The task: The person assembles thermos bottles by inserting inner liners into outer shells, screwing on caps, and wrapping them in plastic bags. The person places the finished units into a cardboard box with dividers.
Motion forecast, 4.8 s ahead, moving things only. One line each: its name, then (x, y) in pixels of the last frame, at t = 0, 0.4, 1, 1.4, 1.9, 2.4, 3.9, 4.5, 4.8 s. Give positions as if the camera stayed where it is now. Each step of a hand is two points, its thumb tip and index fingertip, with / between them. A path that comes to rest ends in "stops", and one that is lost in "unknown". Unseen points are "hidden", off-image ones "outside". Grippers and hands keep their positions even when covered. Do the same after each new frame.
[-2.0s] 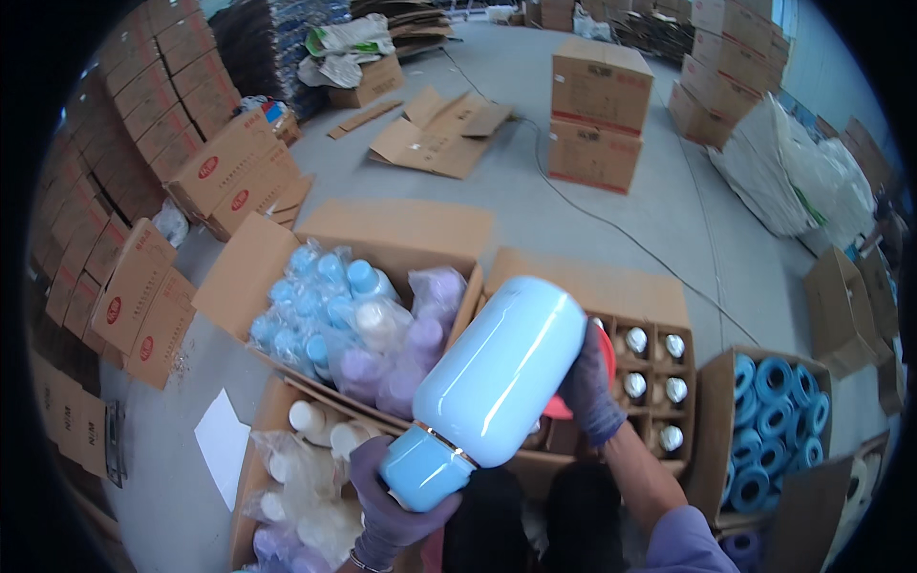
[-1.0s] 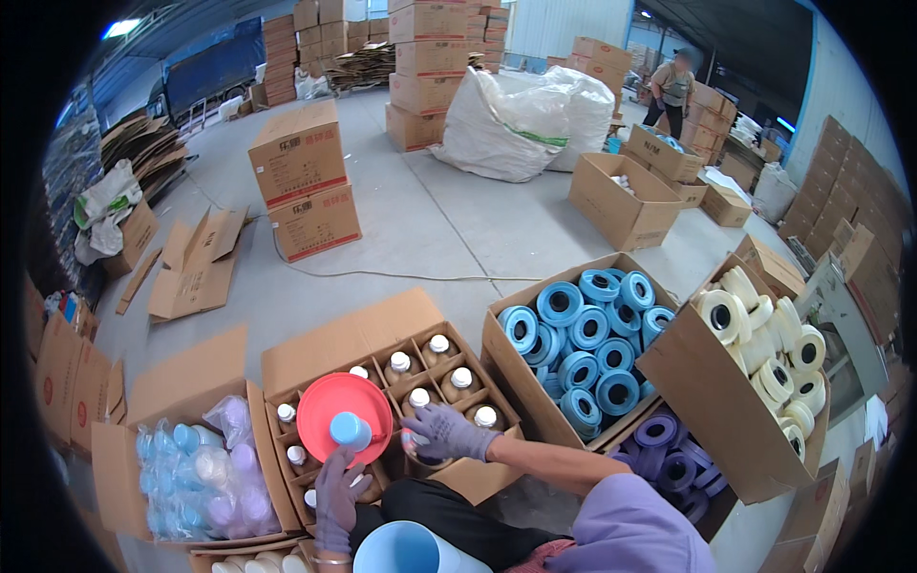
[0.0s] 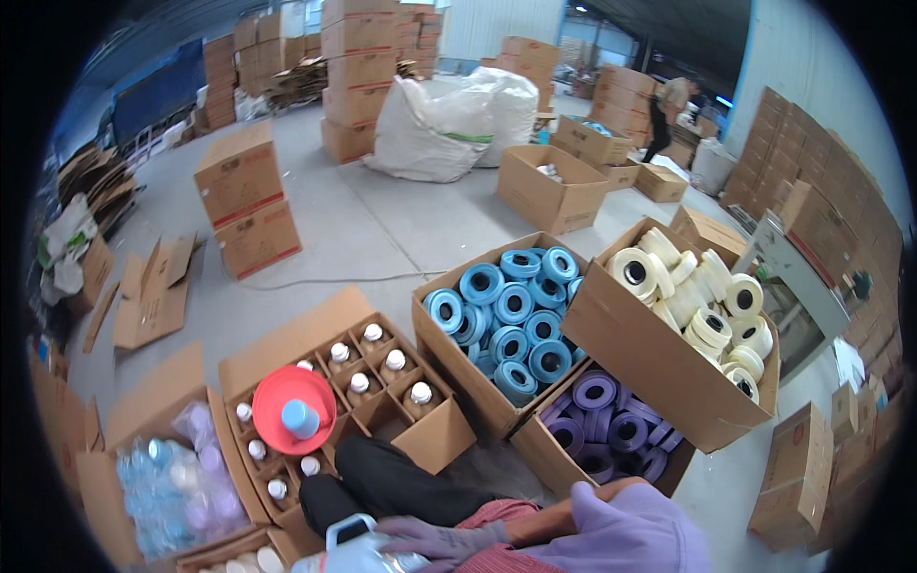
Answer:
light blue thermos shell: (358, 554) outside (291, 552) (392, 535) (387, 516) (380, 527) (391, 545) (460, 523) (440, 533)
silver glass liner with white stopper: (335, 496) (315, 552) (340, 519) (362, 506) (361, 503) (362, 505) hidden hidden hidden
blue thermos base ring: hidden hidden hidden hidden (500, 340) (294, 419) (359, 509) (503, 476) (473, 478)
left hand: (283, 506)/(267, 483) (325, 555)/(278, 521) (287, 538)/(261, 516) (367, 510)/(349, 516) (341, 465)/(334, 455) (317, 451)/(297, 420) (405, 514)/(365, 502) (424, 523)/(404, 504) (404, 540)/(405, 530)
right hand: (420, 572)/(382, 542) outside/(288, 533) (356, 551)/(319, 493) (463, 430)/(456, 412) (492, 355)/(499, 328) (323, 435)/(298, 416) (329, 478)/(329, 510) (477, 476)/(468, 448) (455, 468)/(431, 457)

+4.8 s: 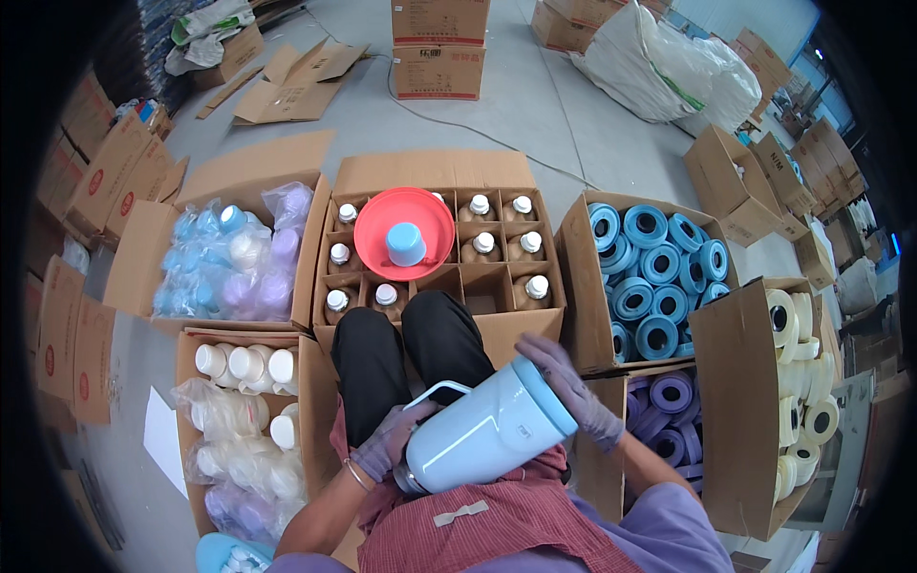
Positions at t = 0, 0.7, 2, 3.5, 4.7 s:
light blue thermos shell: (480, 434) (480, 402) (419, 397) (445, 441) (465, 410)
blue thermos base ring: (545, 397) (553, 369) (417, 336) (444, 406) (490, 361)
red pronged key tool: hidden hidden hidden (420, 410) (413, 247)
left hand: (437, 419)/(444, 409) (435, 381)/(445, 369) (371, 329)/(382, 310) (426, 354)/(446, 328) (429, 393)/(430, 376)
right hand: (544, 379)/(526, 353) (552, 318)/(527, 311) (446, 352)/(416, 333) (408, 388)/(400, 367) (467, 392)/(425, 358)

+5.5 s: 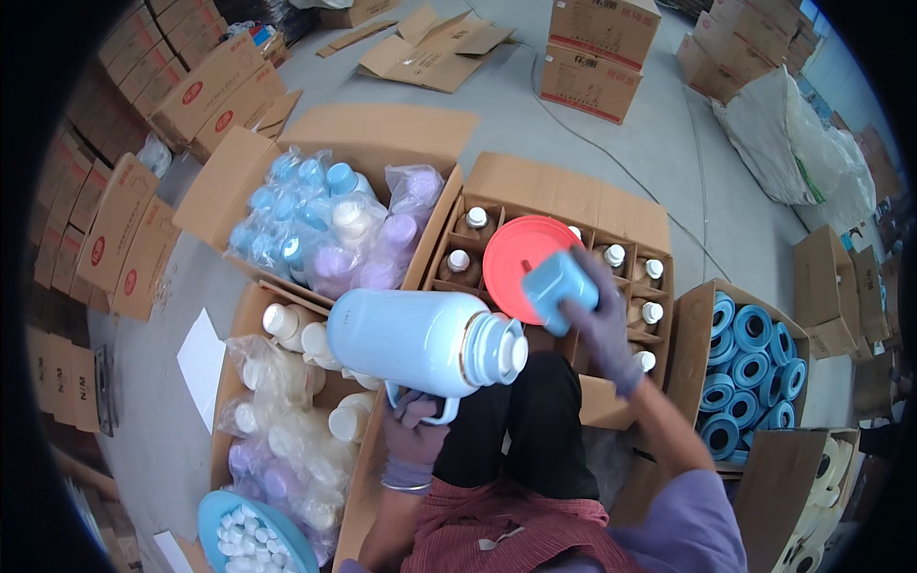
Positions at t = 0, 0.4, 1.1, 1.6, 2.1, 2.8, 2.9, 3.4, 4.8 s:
light blue thermos shell: (411, 341) (476, 403) (530, 476) (530, 476) (530, 476) (530, 476) (530, 476) (530, 476) (313, 399)
light blue cup cap: (559, 291) (552, 298) (561, 411) (561, 411) (561, 411) (561, 411) (561, 411) (561, 411) (302, 383)
blue thermos base ring: (335, 332) (428, 473) hidden hidden hidden hidden hidden hidden hidden
clear plastic bag: hidden hidden (597, 457) (623, 444) (611, 249) (572, 229) (580, 246) (543, 385) (293, 378)
left hand: (430, 392)/(427, 394) (440, 380)/(447, 353) (385, 370)/(392, 347) (473, 313)/(483, 294) (557, 266)/(562, 255) (572, 289)/(568, 258) (569, 295)/(566, 271) (462, 433)/(472, 415) (326, 420)/(317, 416)
right hand: (560, 312)/(573, 259) (570, 296)/(530, 287) (620, 443)/(622, 443) (636, 414)/(624, 417) (653, 210)/(631, 202) (607, 287)/(600, 299) (614, 281)/(609, 298) (593, 434)/(606, 419) (440, 445)/(431, 432)

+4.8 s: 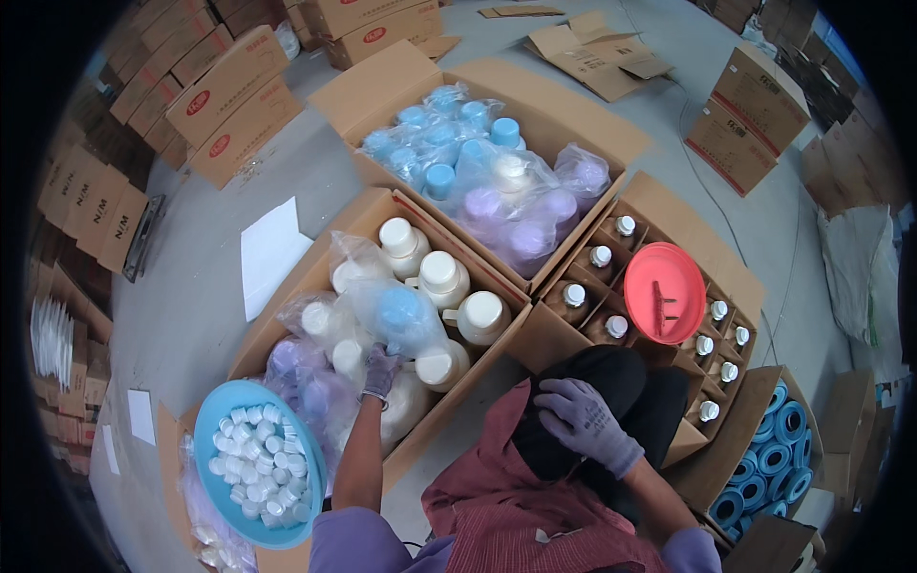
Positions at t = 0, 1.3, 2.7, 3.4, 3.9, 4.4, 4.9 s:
light blue thermos shell: (397, 329) (423, 329) stops
clear plastic bag: (384, 301) (413, 312) stops
white thermos shell: (447, 367) (620, 447) (643, 466) (567, 449) (661, 434) (622, 391) (594, 450)
white cup cap: (434, 365) (634, 305) hidden (666, 317) stops
silver glass liner with white stopper: (705, 411) (705, 411) (715, 350) (704, 384) (692, 417) hidden hidden
left hand: (398, 355)/(389, 347) (631, 323)/(629, 272) (671, 293)/(682, 281) (515, 425)/(520, 380) (657, 449)/(683, 370) (618, 343)/(613, 317) (609, 392)/(608, 381)
right hand: (545, 419)/(541, 404) (667, 462)/(674, 447) (746, 404)/(757, 395) (596, 529)/(651, 458) (647, 449)/(707, 375) (614, 491)/(653, 448) (752, 554)/(764, 550)

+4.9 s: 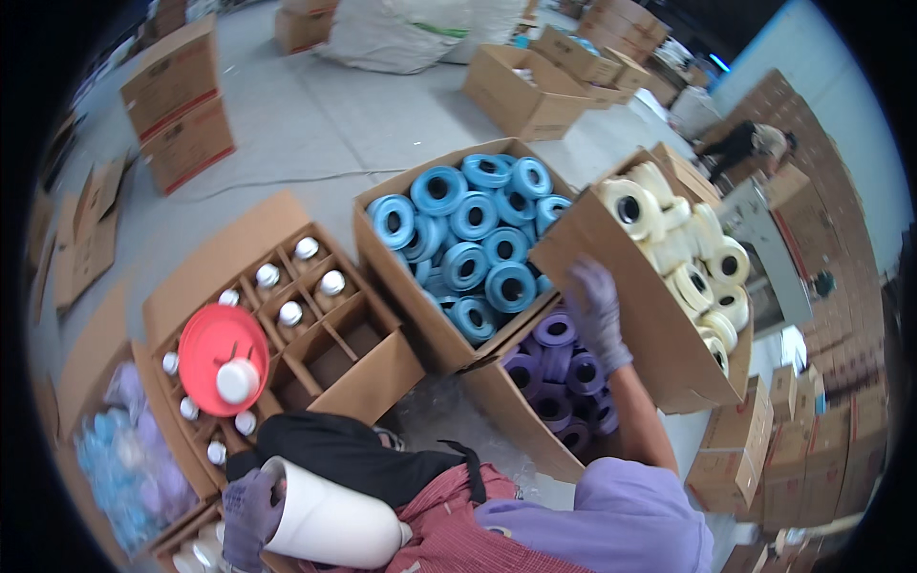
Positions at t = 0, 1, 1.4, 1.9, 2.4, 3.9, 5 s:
white thermos shell: (332, 521) (339, 503) (339, 503) (340, 505) (363, 511) (395, 512) (252, 483)
cream thermos base ring: hidden (256, 374) (210, 429) (270, 476) (304, 485) (423, 467) (237, 418)
left hand: (284, 484)/(276, 479) (221, 416)/(244, 361) (253, 491)/(195, 424) (291, 537)/(265, 471) (347, 516)/(301, 488) (343, 529)/(341, 513) (210, 542)/(206, 525)
right hand: (576, 286)/(577, 269) (297, 336)/(260, 295) (220, 419)/(238, 453) (265, 424)/(259, 431) (277, 456)/(268, 474) (399, 451)/(370, 431) (221, 393)/(200, 373)

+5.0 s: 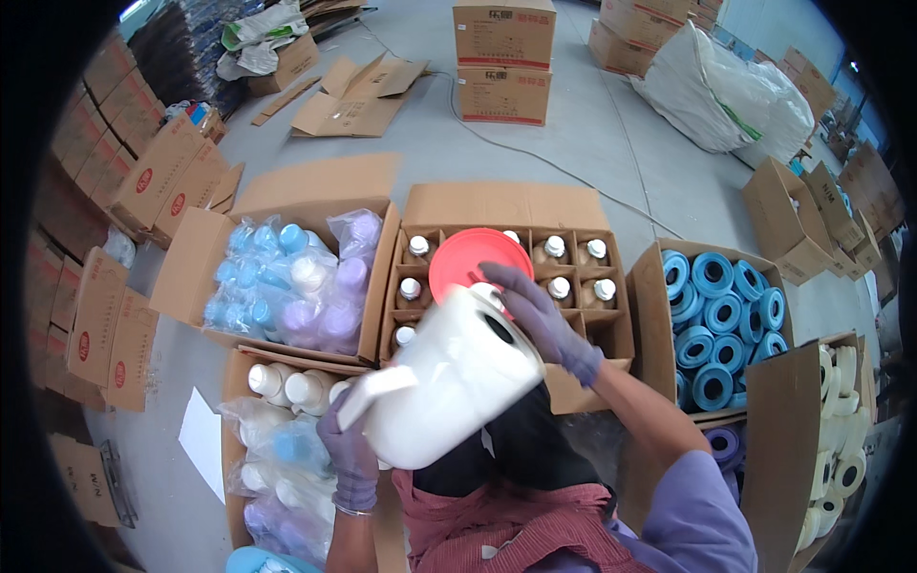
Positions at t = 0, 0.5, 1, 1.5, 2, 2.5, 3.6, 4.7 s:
red pronged key tool: (481, 286) (481, 286) (481, 286) (489, 284) (509, 387) (489, 278) (541, 302) hidden
white thermos shell: (447, 384) (366, 296) (326, 324) (402, 420) (424, 412) (480, 448) (498, 465) (498, 465)
white cup cap: (486, 297) (470, 338) (422, 406) (427, 392) (435, 372) (446, 344) (480, 387) (480, 387)
cream thermos base ring: (497, 329) (301, 263) (261, 251) (432, 383) (487, 389) hidden hidden hidden
clear plastic bag: hidden hidden hidden hidden hidden hidden (626, 450) (475, 251)
left hand: (361, 395)/(369, 381) (373, 346)/(385, 324) (358, 388)/(339, 367) (350, 408)/(361, 402) (351, 390)/(359, 385) (474, 436)/(479, 413) (423, 343)/(436, 318) (441, 248)/(451, 240)
right hand: (499, 302)/(482, 274) (484, 370)/(486, 321) (431, 342)/(423, 362) (483, 299)/(478, 295) (504, 398)/(509, 381) (482, 292)/(489, 288) (617, 395)/(620, 398) (535, 281)/(525, 261)

